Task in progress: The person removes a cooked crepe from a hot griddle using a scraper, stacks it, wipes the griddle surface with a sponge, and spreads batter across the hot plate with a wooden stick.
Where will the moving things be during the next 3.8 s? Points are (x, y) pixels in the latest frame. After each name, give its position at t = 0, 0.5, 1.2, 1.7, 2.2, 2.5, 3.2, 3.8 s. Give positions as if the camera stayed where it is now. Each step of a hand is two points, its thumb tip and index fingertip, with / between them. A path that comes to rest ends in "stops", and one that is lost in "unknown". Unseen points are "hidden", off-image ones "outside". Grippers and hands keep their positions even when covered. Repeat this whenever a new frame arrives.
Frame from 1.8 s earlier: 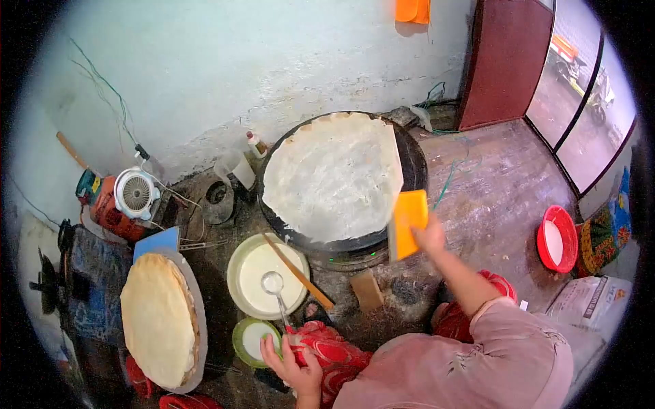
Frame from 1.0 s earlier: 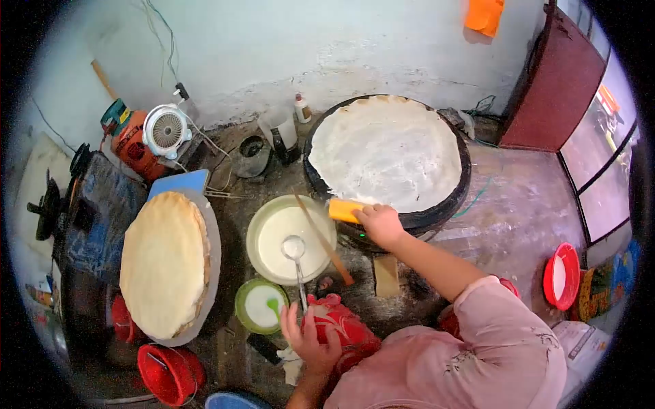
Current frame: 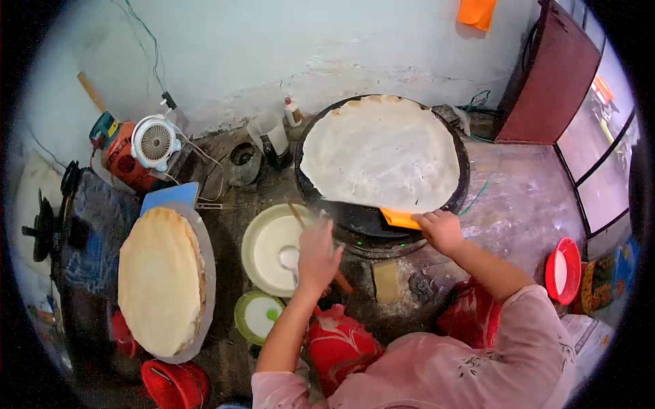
orange scraper: (400, 219) (374, 215) (366, 188) (381, 162) (406, 158) (398, 241) (412, 233) (427, 131)
large cooked crepe: (380, 153) (384, 143) (386, 138) (390, 129) (403, 118) (387, 148) (400, 122) (411, 100)
left hand: (338, 248)/(330, 221) (360, 177)/(356, 177) (360, 145)/(354, 144) (367, 126)/(363, 124) (386, 122)/(389, 118) (366, 200)/(369, 190) (388, 136)/(384, 136) (390, 96)/(391, 92)
right hand: (427, 228)/(416, 217) (396, 223)/(386, 217) (335, 201)/(336, 201) (349, 167)/(349, 167) (374, 148)/(373, 144) (425, 249)/(413, 237) (439, 239)/(431, 228) (443, 141)/(441, 138)

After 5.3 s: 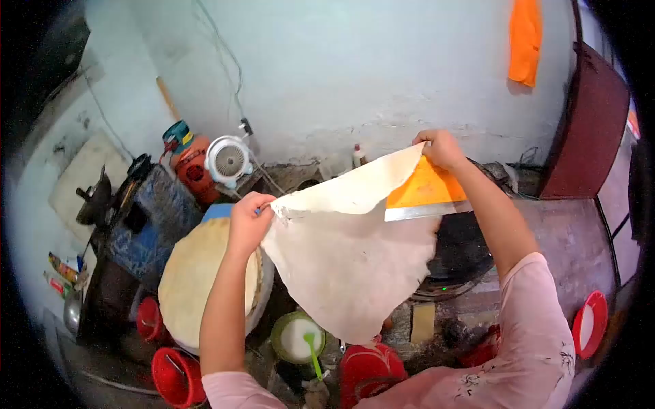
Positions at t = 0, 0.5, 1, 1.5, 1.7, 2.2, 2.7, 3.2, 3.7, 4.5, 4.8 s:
orange scraper: (425, 190) (285, 140) (325, 304) (380, 289) (389, 297) (398, 301) (398, 307) (389, 302) (298, 282) (206, 307) (206, 307)
large cooked crepe: (348, 240) (213, 168) (212, 281) (213, 284) (215, 286) (213, 285) (210, 279) stops
left hand: (268, 207)/(271, 200) (122, 209)/(118, 201) (197, 342)/(195, 332) (190, 346)/(189, 338) (197, 350)/(198, 343) (193, 334)/(187, 329) (219, 310)/(206, 302) (216, 309)/(203, 302) (280, 313)/(287, 312) (271, 347)/(260, 340) (325, 359)/(313, 347)
right hand: (418, 151)/(416, 136) (232, 87)/(227, 76) (299, 275)/(291, 260) (388, 254)/(387, 269) (391, 265)/(391, 279) (400, 271)/(397, 284) (400, 279)/(394, 291) (401, 278)/(393, 287) (311, 293)/(307, 287) (408, 329)/(437, 314) (418, 329)/(429, 302)

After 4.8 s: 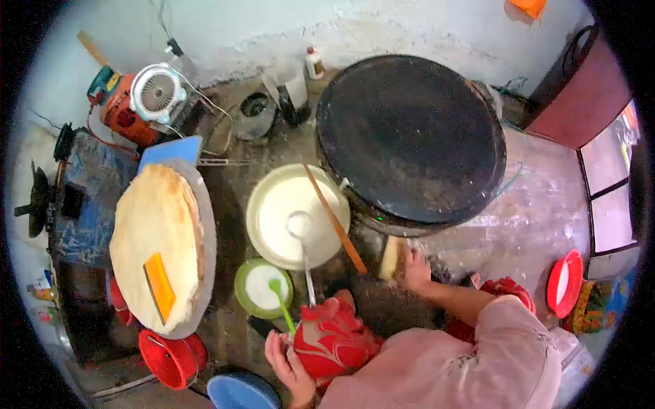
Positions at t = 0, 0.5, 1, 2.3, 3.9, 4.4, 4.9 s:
tan rectangular sponge: (392, 258) (399, 257) (438, 187) (416, 65) hidden (426, 66) (405, 262)
left hand: (291, 351)/(275, 335) (312, 345)/(298, 324) (342, 333)/(322, 314) (346, 264)/(332, 252) unknown
right hand: (396, 276)/(409, 245) (397, 266)/(414, 263) (463, 192)/(465, 168) (420, 77)/(427, 75) unknown

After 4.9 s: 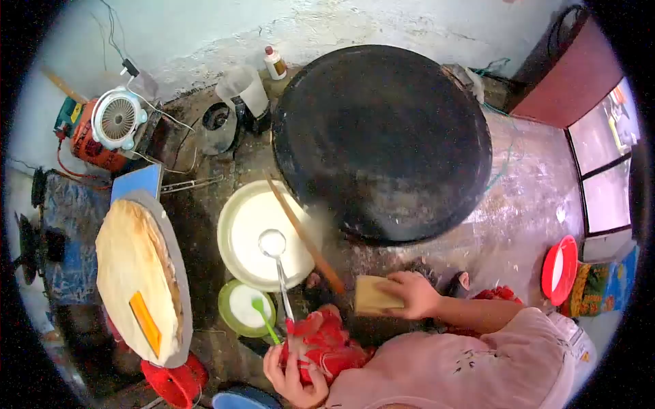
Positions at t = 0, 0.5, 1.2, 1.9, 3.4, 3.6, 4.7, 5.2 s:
tan rectangular sponge: (377, 296) (391, 261) (389, 266) stops
long wooden spreading stick: (305, 238) (305, 238) (262, 222) (351, 187) (279, 322) (263, 311) (276, 300) (335, 275)
green plastic brush: (265, 319) (265, 319) (265, 319) (265, 319) (261, 327) (260, 336) (255, 329) (262, 343)
left hand: (311, 365)/(295, 348) (303, 384)/(287, 372) (299, 391)/(280, 381) (303, 399)/(286, 389) (275, 334)/(269, 333) (273, 346)/(272, 345) (275, 334)/(267, 337) (280, 287)/(289, 290)
right hand: (392, 301)/(382, 282) (388, 270)/(401, 261) (323, 291)/(324, 288) (402, 233)/(377, 208) (316, 330)/(309, 322) (282, 315)/(285, 309) (321, 309)/(297, 305) (412, 315)/(401, 302)

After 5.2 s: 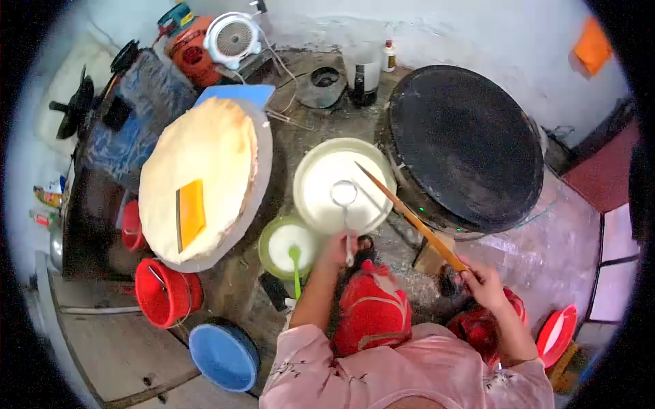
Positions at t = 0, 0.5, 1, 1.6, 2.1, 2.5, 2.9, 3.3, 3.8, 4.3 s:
long wooden spreading stick: (414, 221) (447, 209) (452, 210) (453, 211) (450, 215) stops
metal ladle: (346, 215) (346, 212) (320, 202) (346, 210) (332, 216) (329, 212) (347, 214) (350, 223) (345, 199) (351, 219)
left hand: (344, 230)/(350, 236) (339, 231)/(337, 233) (323, 219)/(318, 223) (336, 224)/(332, 227) (330, 238)/(325, 240) (331, 239)/(327, 243) (338, 232)/(333, 235) (348, 237)/(354, 242) (342, 228)/(335, 230) (347, 238)/(347, 242)
right hand: (466, 274)/(460, 260) (488, 273)/(487, 253) (491, 273)/(491, 257) (493, 273)/(492, 254) (489, 277)/(490, 257) (485, 280)/(486, 263) (485, 278)/(485, 259) stops

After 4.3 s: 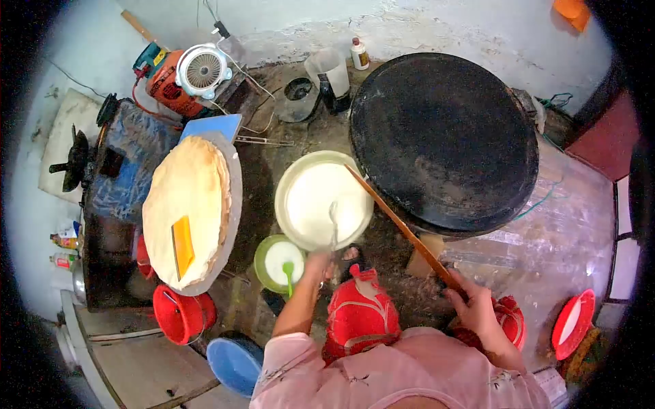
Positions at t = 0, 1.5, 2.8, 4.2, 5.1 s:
long wooden spreading stick: (405, 230) (428, 216) (425, 147) (409, 118) (429, 100)
metal ladle: (334, 231) (288, 217) (370, 143) (324, 114) (322, 220)
left hand: (326, 253)/(327, 257) (283, 256)/(290, 251) (383, 172)/(370, 159) (316, 169)/(330, 143) (316, 251)/(325, 240)
right hand: (451, 295)/(453, 274) (483, 284)/(483, 273) (466, 194)/(460, 173) (444, 164)/(435, 141) (455, 142)/(450, 125)

